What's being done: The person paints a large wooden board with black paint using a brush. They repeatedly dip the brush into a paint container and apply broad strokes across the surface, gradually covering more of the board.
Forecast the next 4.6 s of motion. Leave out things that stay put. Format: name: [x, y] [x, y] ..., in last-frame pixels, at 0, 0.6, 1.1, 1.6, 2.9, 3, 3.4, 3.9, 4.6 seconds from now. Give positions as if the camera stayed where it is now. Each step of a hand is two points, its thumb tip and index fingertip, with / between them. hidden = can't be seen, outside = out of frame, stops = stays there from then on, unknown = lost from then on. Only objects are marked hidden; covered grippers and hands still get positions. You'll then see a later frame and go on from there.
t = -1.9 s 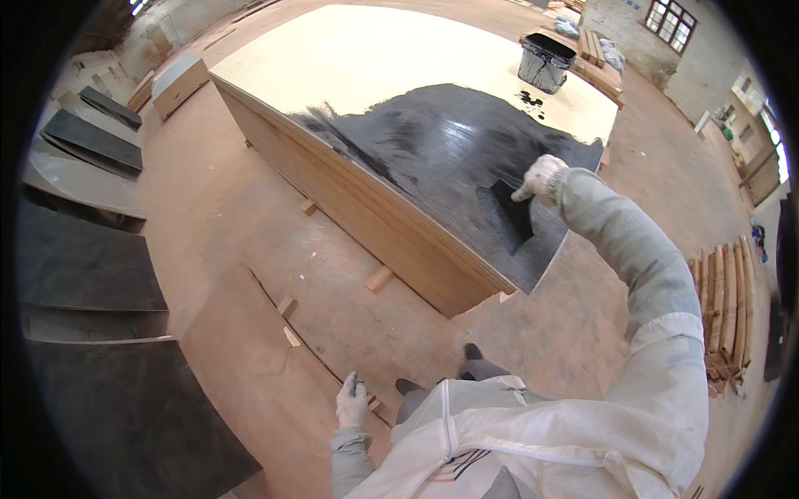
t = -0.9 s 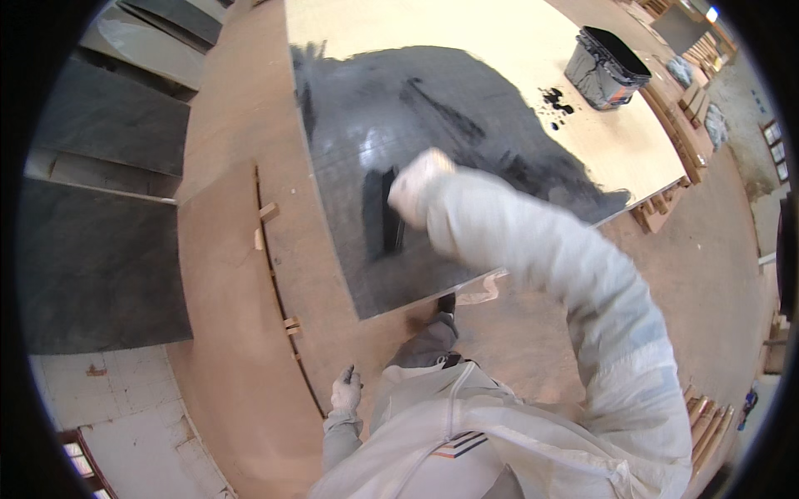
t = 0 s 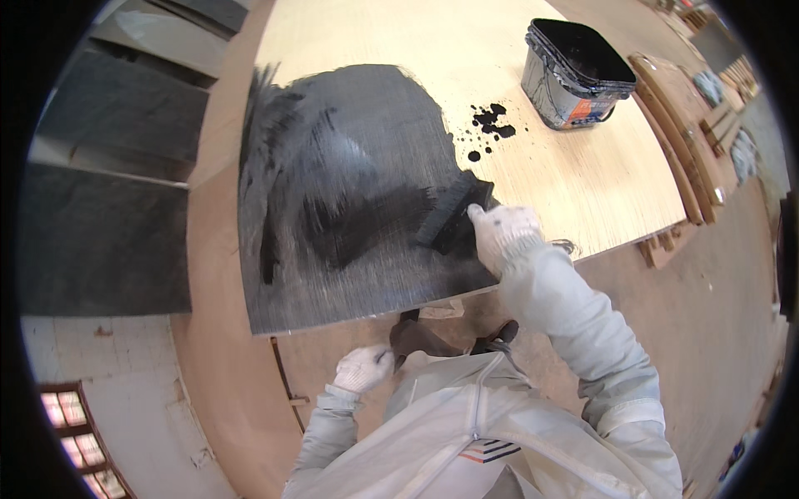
wide black paintbrush: [459, 213] [378, 275] [518, 248] [454, 175] [439, 180] [462, 195] [455, 178] [465, 124] [476, 111]
left hand: [392, 357]/[389, 352] [369, 323]/[356, 295] [494, 287]/[490, 258] [426, 195]/[425, 175] [405, 177]/[414, 168] [428, 196]/[438, 185] [424, 182]/[429, 170] [437, 116]/[441, 112] [450, 114]/[447, 106]
right hand: [482, 231]/[474, 216] [451, 378]/[425, 343] [614, 323]/[600, 310] [620, 292]/[607, 284] [647, 297]/[640, 289] [645, 311]/[638, 303] [634, 324]/[628, 317] [654, 293]/[648, 287] [651, 266]/[643, 261]

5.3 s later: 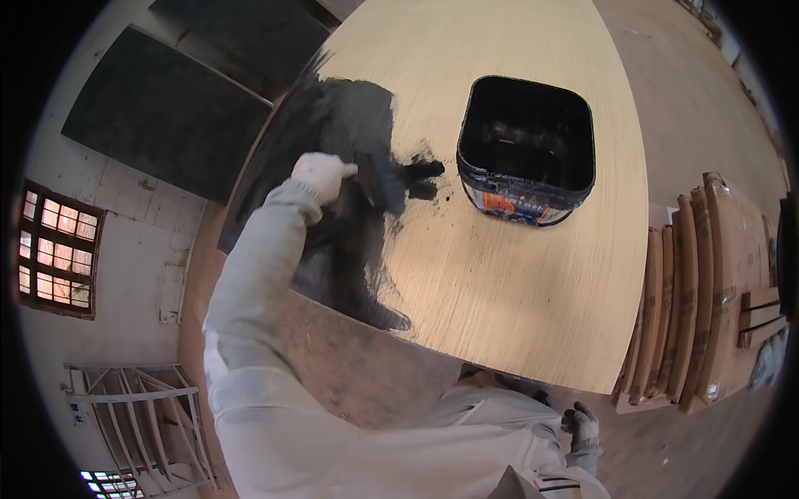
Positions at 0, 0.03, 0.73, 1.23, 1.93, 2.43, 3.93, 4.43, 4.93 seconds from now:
wide black paintbrush: [376, 178] [375, 176] [376, 173] [382, 195] [383, 177] [374, 221] [424, 290] [559, 330] [605, 250]
left hand: [332, 183]/[354, 176] [333, 176]/[355, 170] [330, 168]/[356, 164] [340, 183]/[364, 183] [344, 170]/[370, 167] [328, 203]/[353, 203] [431, 332]/[417, 308] [573, 364]/[575, 353] [606, 303]/[591, 293]
right hand: [577, 410]/[578, 402] [577, 409]/[578, 401] [577, 407]/[577, 399] [584, 411]/[586, 401] [587, 407]/[588, 397] [581, 412]/[583, 403] [662, 367]/[662, 349] [579, 365]/[570, 336] [635, 284]/[622, 252]

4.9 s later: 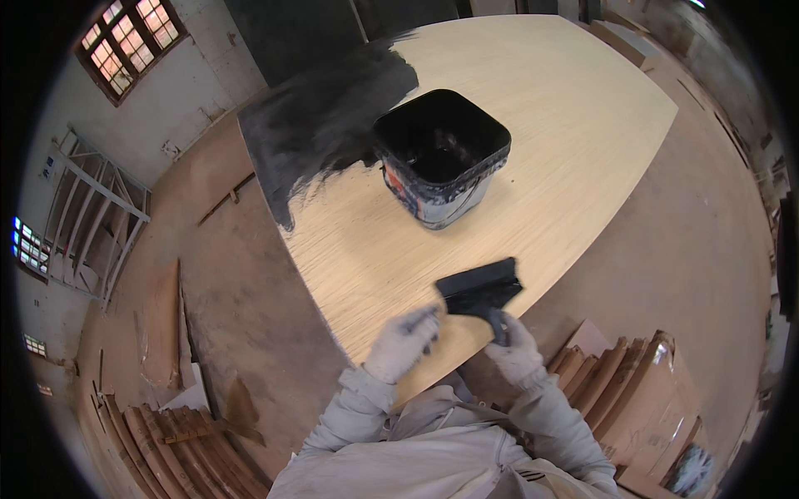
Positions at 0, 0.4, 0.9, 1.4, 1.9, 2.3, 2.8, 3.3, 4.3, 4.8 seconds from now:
wide black paintbrush: [482, 294] [601, 192] [614, 119] [611, 75] [582, 72] [578, 77] [595, 72] [592, 54] [319, 207] [468, 222]
square bucket of black paint: [441, 157] [436, 152] [481, 125] [540, 94] [576, 81] [589, 78] [597, 76] [591, 81] stops
left hand: [431, 317]/[433, 307] [401, 181]/[405, 187] [450, 154]/[451, 155] [521, 104]/[517, 111] [569, 83]/[561, 93] [592, 80]/[584, 85] [593, 91]/[582, 96] [491, 245]/[480, 244] [445, 347]/[414, 357] [448, 431]/[432, 440]
right hand: [489, 343]/[500, 310] [604, 244]/[608, 222] [630, 156]/[626, 142] [635, 107]/[630, 94] [603, 74]/[598, 73] [593, 83]/[588, 81] [612, 72]/[599, 67] [620, 53]/[609, 44] [343, 213]/[325, 208] [507, 215]/[488, 209]

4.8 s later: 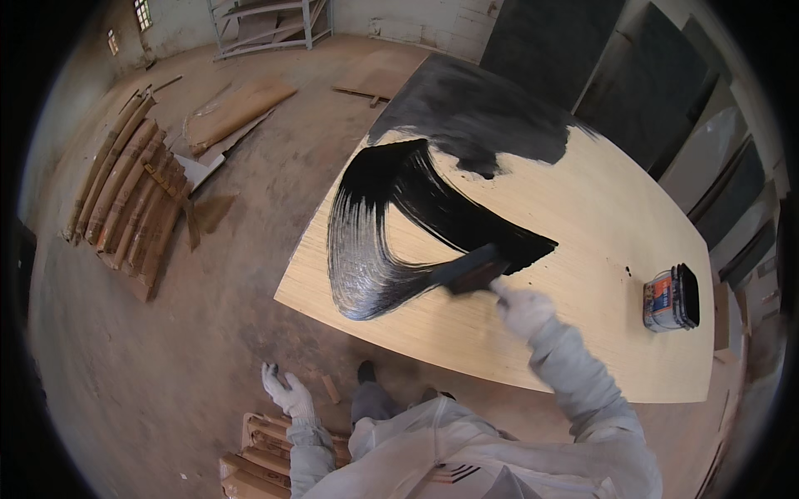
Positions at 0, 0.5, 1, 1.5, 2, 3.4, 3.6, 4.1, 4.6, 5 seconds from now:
wide black paintbrush: [474, 273] [450, 216] [506, 184] [533, 167] [428, 186] [363, 254] [440, 213] [427, 280] [374, 183] [392, 146]
left hand: [290, 375]/[275, 364] [350, 441]/[347, 443] [329, 428]/[327, 429] [321, 428]/[320, 429] [317, 412]/[318, 414] [326, 415]/[326, 419] [328, 408]/[330, 410] [352, 437]/[351, 438] [349, 442]/[348, 442] [341, 449]/[342, 450]
right hand: [503, 301]/[497, 283] [483, 236]/[479, 230] [517, 206]/[515, 196] [539, 179]/[539, 177] [464, 200]/[463, 187] [413, 262]/[401, 246] [469, 239]/[458, 218] [468, 295]/[454, 278] [409, 190]/[393, 177] [420, 150]/[405, 140]

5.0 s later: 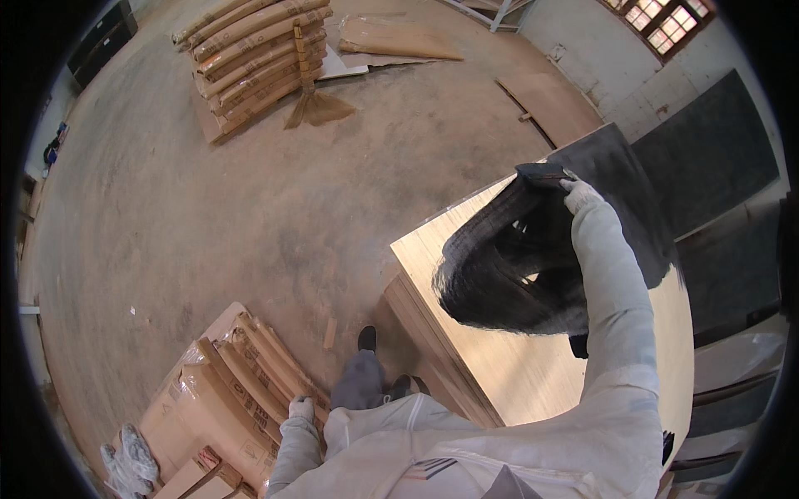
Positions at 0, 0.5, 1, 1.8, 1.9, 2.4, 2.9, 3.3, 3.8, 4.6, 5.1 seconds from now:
wide black paintbrush: [546, 176] [538, 175] [444, 234] [441, 231] [426, 236] [471, 253] [443, 256] [436, 259] [485, 301] [508, 374] [496, 336]
left hand: [309, 398]/[309, 398] [316, 386]/[315, 385] [325, 399]/[324, 399] [334, 403]/[333, 401] [333, 405]/[332, 403] [338, 406]/[336, 404] [334, 402]/[332, 399] [334, 403]/[332, 400] [337, 407]/[335, 403] [339, 400]/[338, 397] [351, 414]/[349, 410]
right hand: [566, 198]/[558, 179] [563, 199]/[554, 178] [475, 260]/[469, 237] [468, 247]/[466, 232] [453, 256]/[454, 243] [521, 256]/[496, 248] [492, 238]/[464, 244] [487, 232]/[456, 241] [528, 284]/[506, 286] [550, 364]/[528, 367] [528, 330]/[516, 321]

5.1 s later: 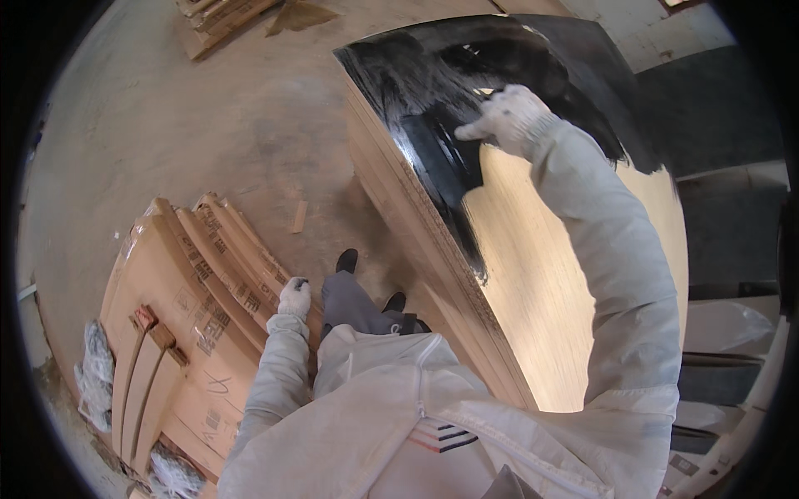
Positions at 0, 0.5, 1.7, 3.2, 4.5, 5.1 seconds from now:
wide black paintbrush: [447, 150] [479, 193] [502, 286] [430, 144] [477, 198] [512, 185]
left hand: [306, 284]/[306, 281] [318, 318]/[315, 315] [310, 304]/[308, 299] [358, 166]/[393, 139] [442, 198]/[444, 180] [497, 168]/[501, 157]
right hand: [483, 142]/[469, 137] [515, 176]/[503, 173] [536, 286]/[523, 276] [376, 174]/[389, 156] [461, 362]/[458, 350] [458, 349]/[456, 339]

